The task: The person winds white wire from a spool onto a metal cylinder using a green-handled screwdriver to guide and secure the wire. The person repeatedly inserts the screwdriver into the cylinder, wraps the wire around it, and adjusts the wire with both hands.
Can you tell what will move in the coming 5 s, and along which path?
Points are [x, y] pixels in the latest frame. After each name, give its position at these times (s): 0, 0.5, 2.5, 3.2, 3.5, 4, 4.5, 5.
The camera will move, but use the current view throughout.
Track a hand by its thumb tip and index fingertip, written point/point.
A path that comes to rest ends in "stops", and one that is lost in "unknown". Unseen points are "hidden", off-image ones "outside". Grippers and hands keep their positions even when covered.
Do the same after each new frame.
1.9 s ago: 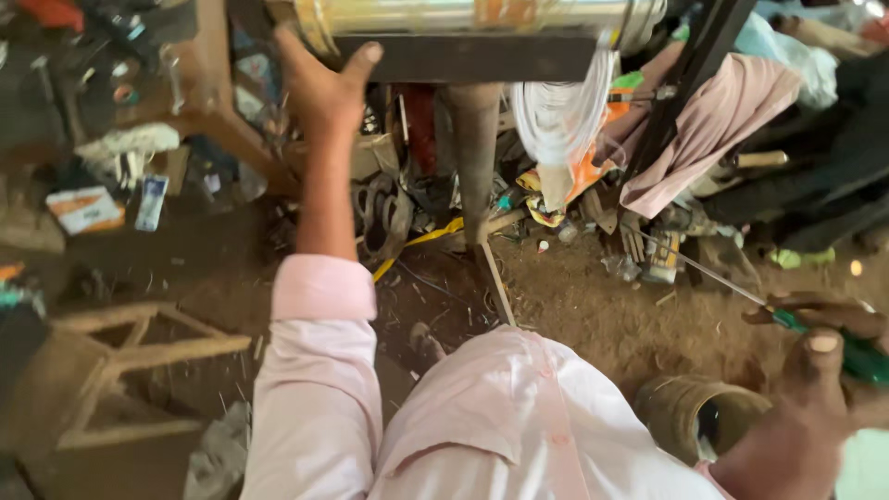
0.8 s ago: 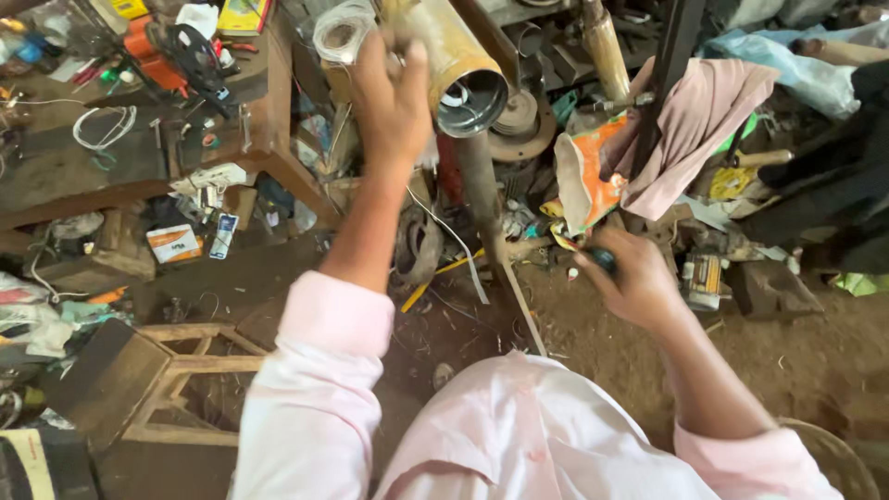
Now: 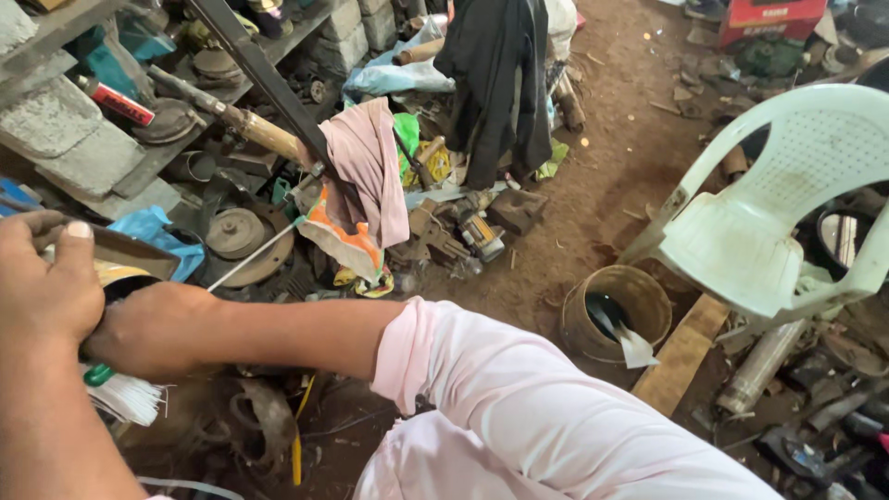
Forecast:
yellowish metal cylinder: [104, 267] [115, 280] [93, 334] [54, 315] [54, 315] [37, 293] [31, 292] [20, 290]
green-handled screwdriver: [187, 303] [183, 304] [305, 315] [381, 301] [393, 263] [425, 264] [426, 264] [419, 270]
thin dark metal rod: hidden hidden [407, 278] [335, 320] hidden hidden hidden hidden
left hand: [80, 228]/[53, 219] [89, 248]/[64, 246] [111, 313]/[100, 320] [313, 339]/[284, 321] [168, 292]/[155, 307] [120, 290]/[135, 286] [113, 294]/[136, 295] [112, 292]/[123, 291]
right hand: [115, 365]/[102, 352] [111, 367]/[121, 361] [314, 323]/[329, 315] [375, 309]/[349, 304] [383, 264]/[371, 257] [405, 271]/[394, 264] [411, 269]/[400, 263] [412, 276]/[399, 269]

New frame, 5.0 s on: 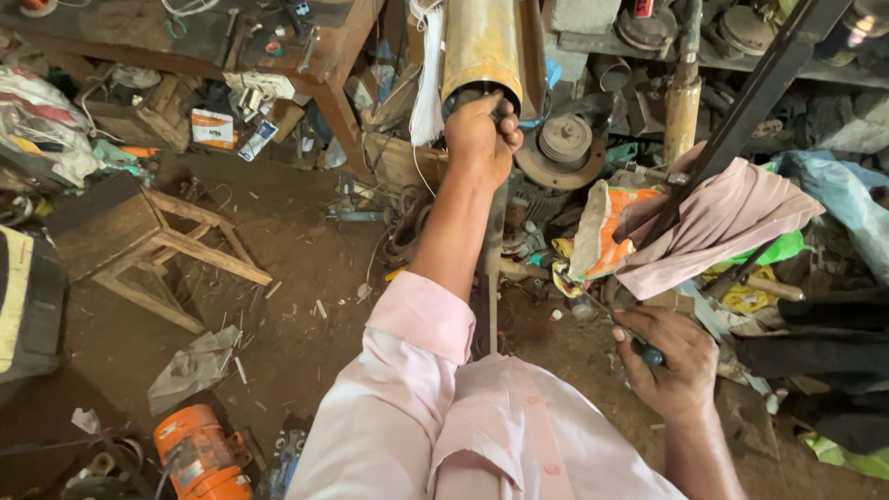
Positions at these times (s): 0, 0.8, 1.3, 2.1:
yellowish metal cylinder: [481, 42] [486, 56] [483, 56] [500, 58]
green-handled screwdriver: [631, 336] [609, 324] [542, 258] [595, 277]
dark metal swivel cradle: [532, 53] [532, 53] [518, 51] [550, 61]
left hand: [495, 93]/[499, 99] [514, 157]/[504, 128] [502, 186]/[495, 144] [554, 115]/[552, 141]
right hand: [619, 330]/[622, 313] [593, 302]/[597, 294] [537, 245]/[541, 237] [590, 259]/[593, 255]

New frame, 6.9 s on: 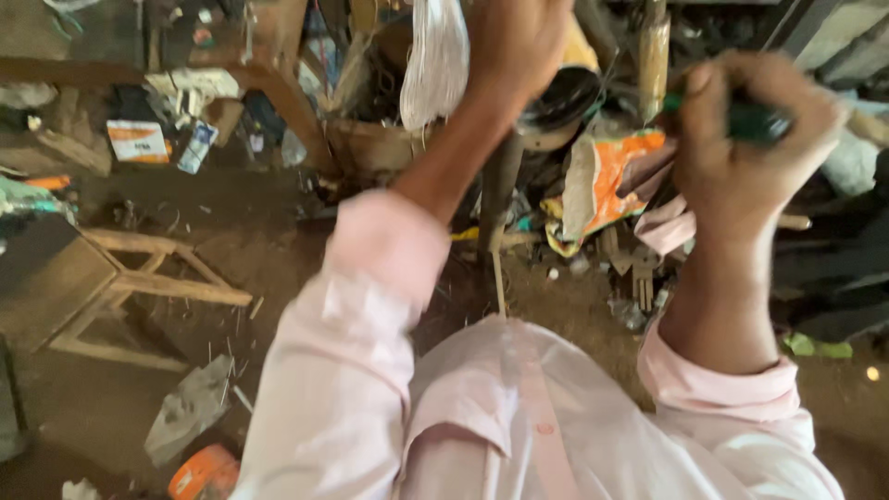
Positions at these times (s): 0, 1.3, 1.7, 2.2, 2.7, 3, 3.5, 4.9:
yellowish metal cylinder: [567, 56] [527, 21] [524, 28] [543, 61] [543, 61] [543, 61] [543, 61] [512, 60]
green-handled screwdriver: [681, 106] [678, 94] [665, 114] [616, 108] [636, 139] [631, 185] [605, 189] [842, 221]
thin dark metal rod: hidden [546, 23] [553, 108] [561, 224] [561, 234] [535, 225] [539, 233] [582, 58]
left hand: outside [553, 73]/[540, 91] [562, 85]/[554, 85] [533, 225]/[534, 192] [540, 229]/[543, 209] [529, 245]/[536, 221] [536, 245]/[541, 223] [559, 125]/[542, 127]
right hand: [701, 72]/[700, 97] [695, 59]/[690, 79] [671, 90]/[676, 103] [621, 110]/[636, 110] [717, 149]/[665, 134] [649, 209]/[642, 180] [594, 198]/[600, 184] outside/[865, 240]

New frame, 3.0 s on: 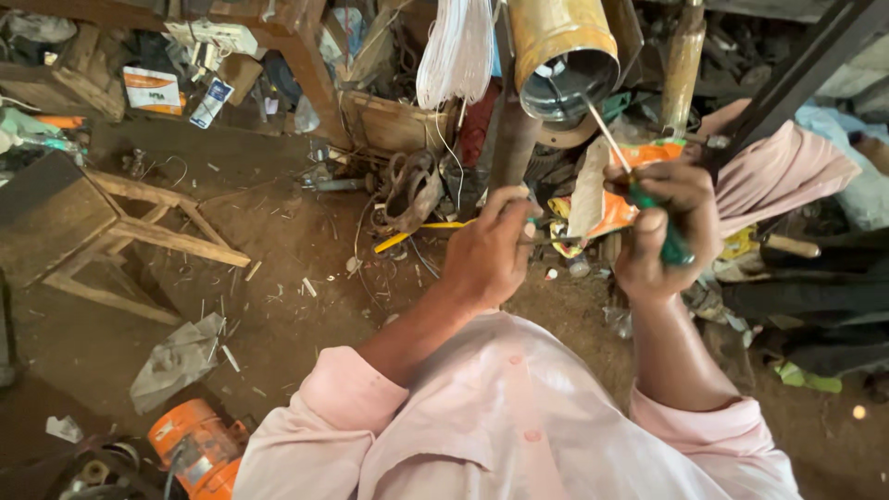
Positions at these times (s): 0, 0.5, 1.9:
yellowish metal cylinder: [560, 33] [560, 33] [528, 42]
green-handled screwdriver: [635, 187] [608, 189] [849, 252]
thin dark metal rod: [533, 219] [537, 227] [605, 52]
left hand: [525, 239]/[535, 216] [532, 240]/[540, 218] [572, 120]/[555, 120]
right hand: [649, 214]/[647, 184] [595, 197]/[603, 183] outside/[871, 275]

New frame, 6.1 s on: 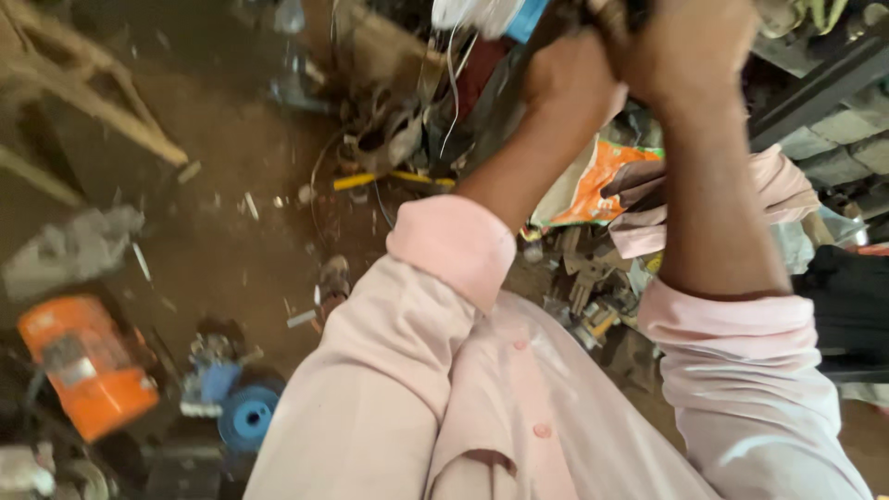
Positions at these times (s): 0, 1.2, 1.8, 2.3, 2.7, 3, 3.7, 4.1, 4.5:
thin dark metal rod: hidden [404, 128] [502, 135] [557, 234] [649, 229] [631, 242] [592, 262] [593, 267] [586, 267]
left hand: [620, 81]/[594, 57] [440, 147]/[455, 160] [508, 161]/[508, 172] [535, 243]/[508, 236] [553, 105]/[572, 82] [566, 51]/[613, 23] [542, 43]/[581, 25] stops

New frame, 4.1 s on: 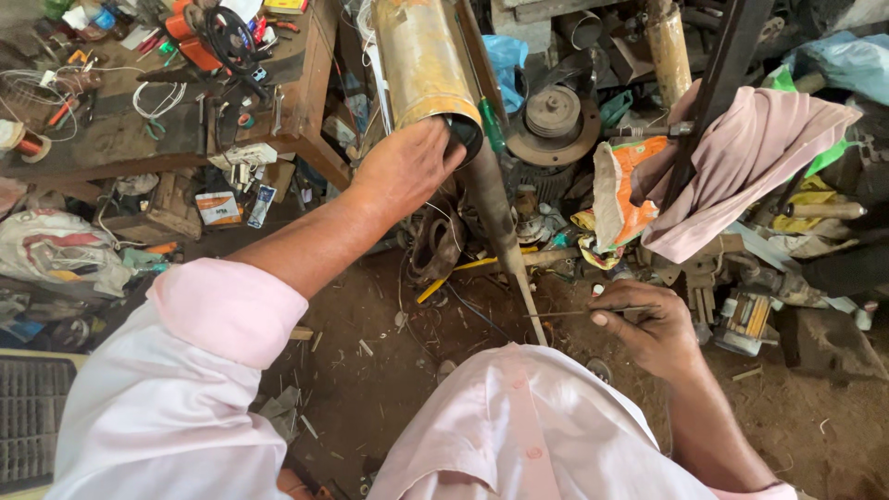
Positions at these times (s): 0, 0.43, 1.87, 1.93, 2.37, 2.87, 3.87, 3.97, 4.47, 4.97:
thin dark metal rod: [586, 311] [582, 312] [565, 322] [565, 322] [563, 325] [549, 342] [550, 335] [549, 332] [554, 324] [563, 314]
left hand: [430, 167]/[454, 139] [431, 170]/[458, 136] [440, 169]/[442, 145] [443, 170]/[443, 147] [445, 169]/[442, 147] [451, 154]/[445, 150] [447, 182]/[446, 158] [444, 183]/[447, 158] [455, 176]/[450, 168] [462, 175]/[460, 150]
right hand: [593, 318]/[596, 306] [590, 319]/[591, 306] [571, 330]/[572, 316] [570, 329]/[571, 316] [569, 333]/[573, 321] [553, 350]/[554, 341] [556, 344]/[554, 332] [555, 342]/[554, 331] [561, 332]/[561, 322] [573, 322]/[572, 310]

